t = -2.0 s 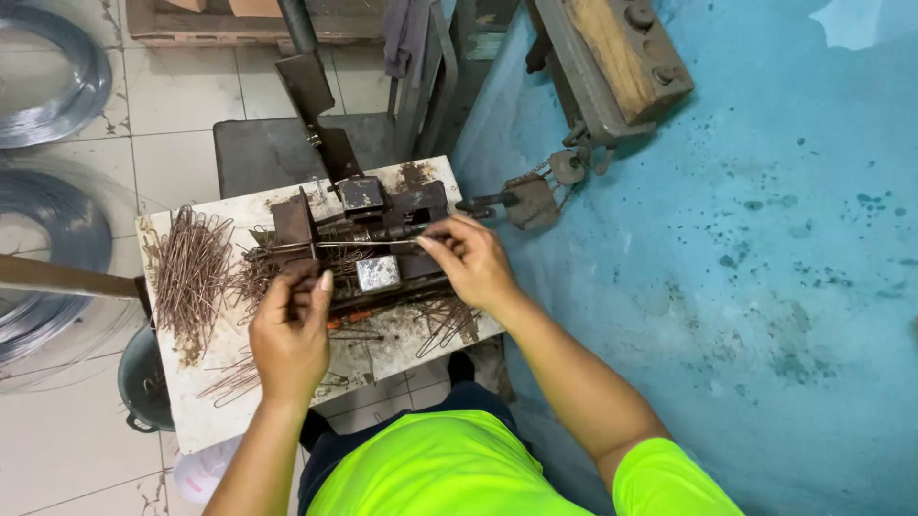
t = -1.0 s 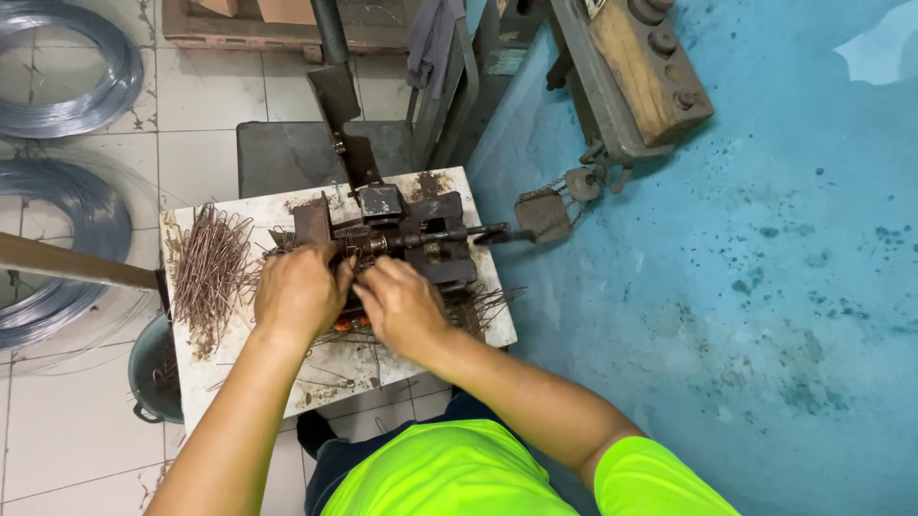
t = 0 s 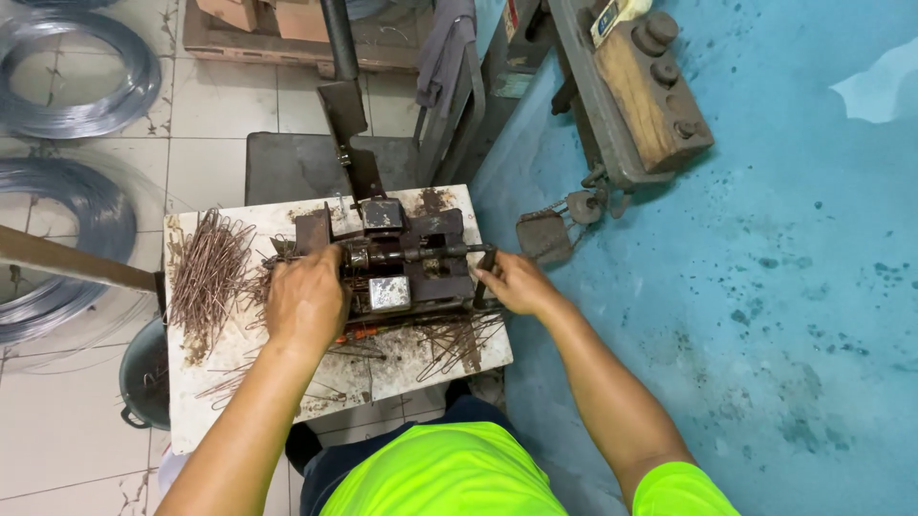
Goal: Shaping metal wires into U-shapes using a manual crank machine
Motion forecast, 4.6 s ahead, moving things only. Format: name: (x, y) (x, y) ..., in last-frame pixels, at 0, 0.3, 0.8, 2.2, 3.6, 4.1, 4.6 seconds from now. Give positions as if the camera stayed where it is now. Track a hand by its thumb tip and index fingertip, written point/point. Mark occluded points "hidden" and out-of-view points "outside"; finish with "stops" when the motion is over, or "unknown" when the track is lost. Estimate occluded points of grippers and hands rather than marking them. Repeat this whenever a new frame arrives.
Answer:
metal crank handle: (485, 267) (476, 202) (488, 281) (482, 272) (477, 268) (463, 248) (508, 251)
hinged metal lever with black handle: (343, 103) (343, 103) (343, 103) (394, 279) (389, 278) (388, 273) (396, 247)
left hand: (325, 283)/(338, 262) (318, 284)/(341, 237) (351, 224)/(329, 172) (441, 351)/(425, 357) (439, 348)/(422, 362) (439, 338)/(422, 353) (454, 307)/(425, 325)
right hand: (484, 277)/(491, 277) (478, 266)/(482, 206) (480, 340)/(477, 304) (548, 338)/(536, 326) (548, 343)/(545, 338) (487, 290)/(486, 281) (510, 320)/(560, 337)

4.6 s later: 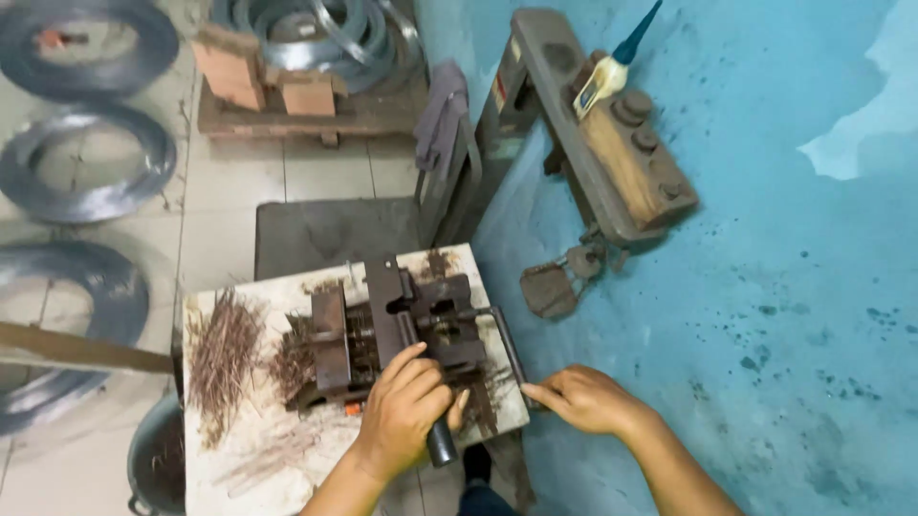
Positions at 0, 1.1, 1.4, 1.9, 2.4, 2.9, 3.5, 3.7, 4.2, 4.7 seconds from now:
metal crank handle: (511, 351) (506, 345) (475, 341) stops
hinged metal lever with black handle: (406, 333) (362, 236) stops
thin copper-colored wire piece: hidden hidden hidden (401, 431) (453, 410) (456, 397) (421, 408) (412, 401) (402, 395) (374, 337)
left hand: (464, 386)/(437, 407) (364, 330)/(365, 318) (357, 336)/(360, 336) (358, 334)/(346, 363) (354, 340)/(355, 350) (360, 342)/(366, 344) (445, 435)/(442, 431) (430, 413)/(425, 418) (371, 384)/(373, 396) (358, 383)/(336, 348)
right hand: (520, 388)/(570, 403) (495, 385)/(500, 361) (407, 447)/(409, 425) (413, 443)/(416, 442) (462, 415)/(458, 407) (462, 398)/(459, 393) (429, 401)/(427, 397) (427, 417)/(425, 398) (445, 410)/(440, 404) (414, 330)/(410, 326)

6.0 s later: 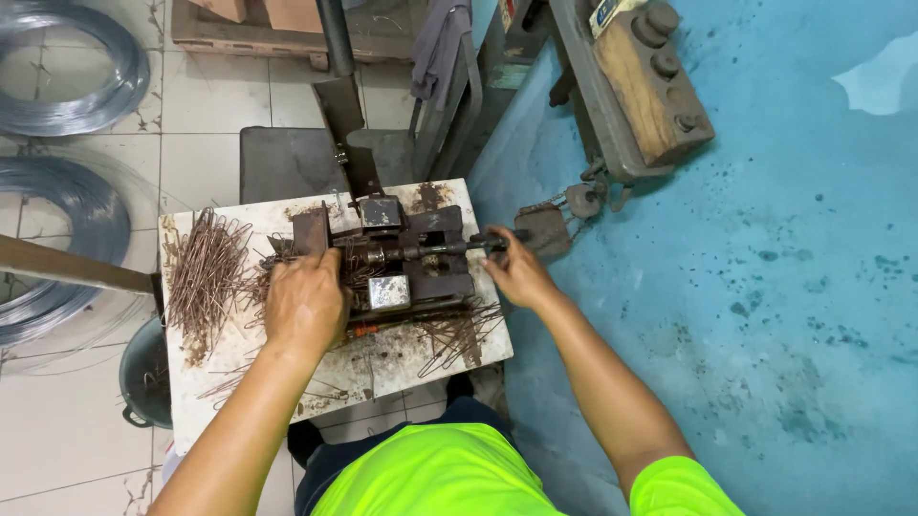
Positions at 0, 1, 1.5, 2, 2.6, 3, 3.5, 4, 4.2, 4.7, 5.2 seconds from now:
metal crank handle: (495, 241) (480, 266) (521, 318) (472, 204) (483, 195) (486, 291) (479, 288) (477, 255) (492, 281) (509, 273) (516, 305)
hinged metal lever with black handle: (340, 99) (340, 99) (359, 84) (388, 281) (389, 280) (390, 278) (393, 277) (393, 272) (394, 273) (395, 262) (361, 132)
left hand: (338, 292)/(334, 264) (351, 278)/(339, 222) (383, 20)/outside (442, 357)/(424, 359) (444, 356)/(426, 367) (444, 356)/(426, 365) (442, 353)/(426, 371) (444, 344)/(427, 355) (443, 346)/(425, 356) (450, 329)/(430, 341) (399, 74)/(364, 111)
right hand: (485, 270)/(490, 234) (468, 308)/(476, 269) (528, 359)/(519, 339) (471, 169)/(473, 153) (524, 165)/(533, 145) (541, 364)/(526, 336) (510, 356)/(510, 342) (483, 281)/(495, 281) (529, 347)/(537, 332) (540, 332)/(547, 320) (528, 334)/(562, 353)

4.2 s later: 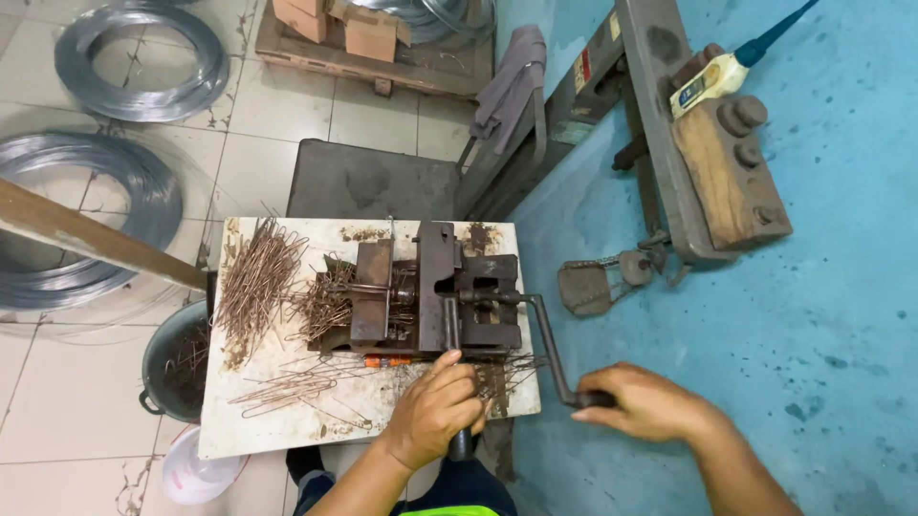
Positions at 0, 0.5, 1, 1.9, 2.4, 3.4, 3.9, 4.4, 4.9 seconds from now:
metal crank handle: (552, 348) (572, 346) (569, 373) (567, 359) (573, 360) (542, 313) stops
hinged metal lever with black handle: (449, 320) (454, 310) (445, 183) (426, 145) stops
thin copper-colored wire piece: hidden hidden hidden hidden hidden (330, 415) (406, 431) (447, 397) (443, 340)
left hand: (491, 405)/(472, 412) (508, 394)/(486, 402) (507, 146)/(468, 174) (405, 297)/(402, 299) (411, 302)/(413, 299) (296, 473)/(299, 462) (399, 456)/(401, 431) (418, 421)/(422, 399) (387, 356)/(386, 339)
right hand: (574, 418)/(580, 402) (592, 408)/(597, 395) (576, 406)/(607, 432) (568, 389)/(592, 412) (584, 401)/(584, 407) (354, 423)/(359, 416) (404, 441)/(403, 446) (489, 404)/(493, 378) (498, 349)/(498, 344)

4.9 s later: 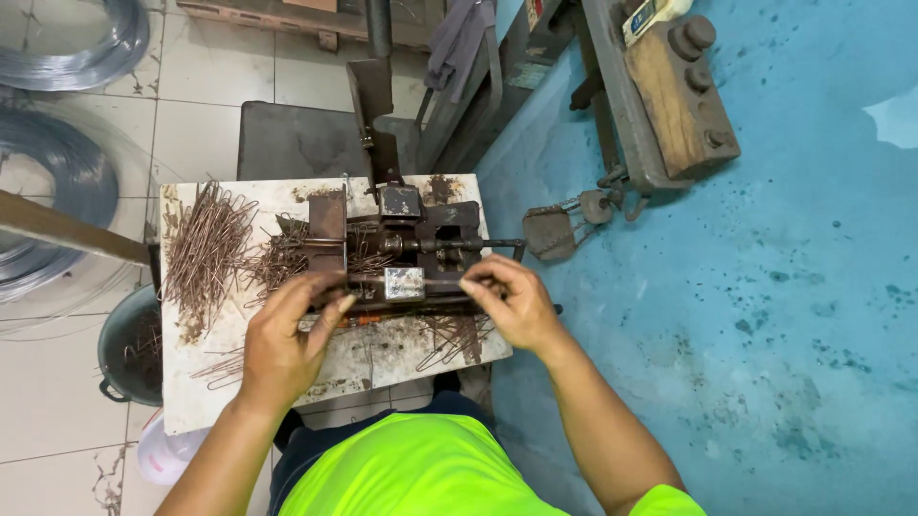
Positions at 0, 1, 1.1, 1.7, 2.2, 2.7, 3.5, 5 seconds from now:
metal crank handle: (516, 258) (516, 258) (516, 258) (501, 252) (483, 211) (485, 266) (517, 194) (506, 191)
hinged metal lever with black handle: (372, 83) (372, 83) (372, 83) (372, 83) (372, 83) (372, 83) (409, 252) (410, 269)
thin copper-colored wire piece: (406, 282) (373, 254) hidden hidden hidden hidden hidden hidden
left hand: (349, 302)/(346, 286) (370, 264)/(355, 256) (345, 260)/(348, 263) (337, 263)/(351, 253) (344, 270)/(357, 222) (372, 152)/(346, 96) (474, 324)/(442, 333) (446, 347)/(433, 365)
right hand: (463, 287)/(463, 283) (382, 283)/(386, 284) (359, 316)/(360, 310) (497, 275)/(504, 267) (487, 263)/(490, 210) (483, 314)/(486, 273) (540, 162)/(550, 137) (525, 150)/(534, 133)

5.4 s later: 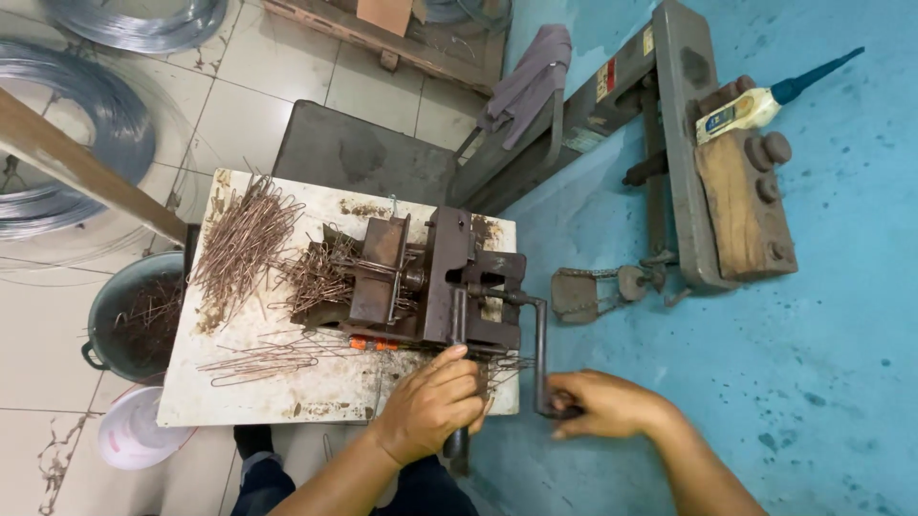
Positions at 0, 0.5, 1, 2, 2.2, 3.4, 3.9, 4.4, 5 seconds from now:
metal crank handle: (541, 355) (531, 290) (614, 366) (621, 412) (615, 405) (568, 345) stops
hinged metal lever with black handle: (456, 311) (455, 309) (454, 305) (457, 144) (461, 146) (456, 122) stops
thin copper-colored wire piece: hidden hidden hidden hidden hidden hidden (305, 349) (322, 362) (418, 382)
left hand: (484, 400)/(469, 417) (493, 401)/(470, 408) (494, 402)/(475, 404) (501, 159)/(482, 83) (478, 201)/(503, 137) (341, 289)/(338, 276) (294, 378)/(298, 362) (304, 382)/(305, 367) (417, 395)/(417, 402)
right hand: (553, 441)/(559, 412) (533, 298)/(524, 291) (598, 383)/(614, 380) (560, 402)/(581, 431) (558, 409)/(566, 422) (467, 401)/(472, 378) (333, 371)/(327, 354) (340, 373)/(347, 365) (435, 392)/(426, 360)

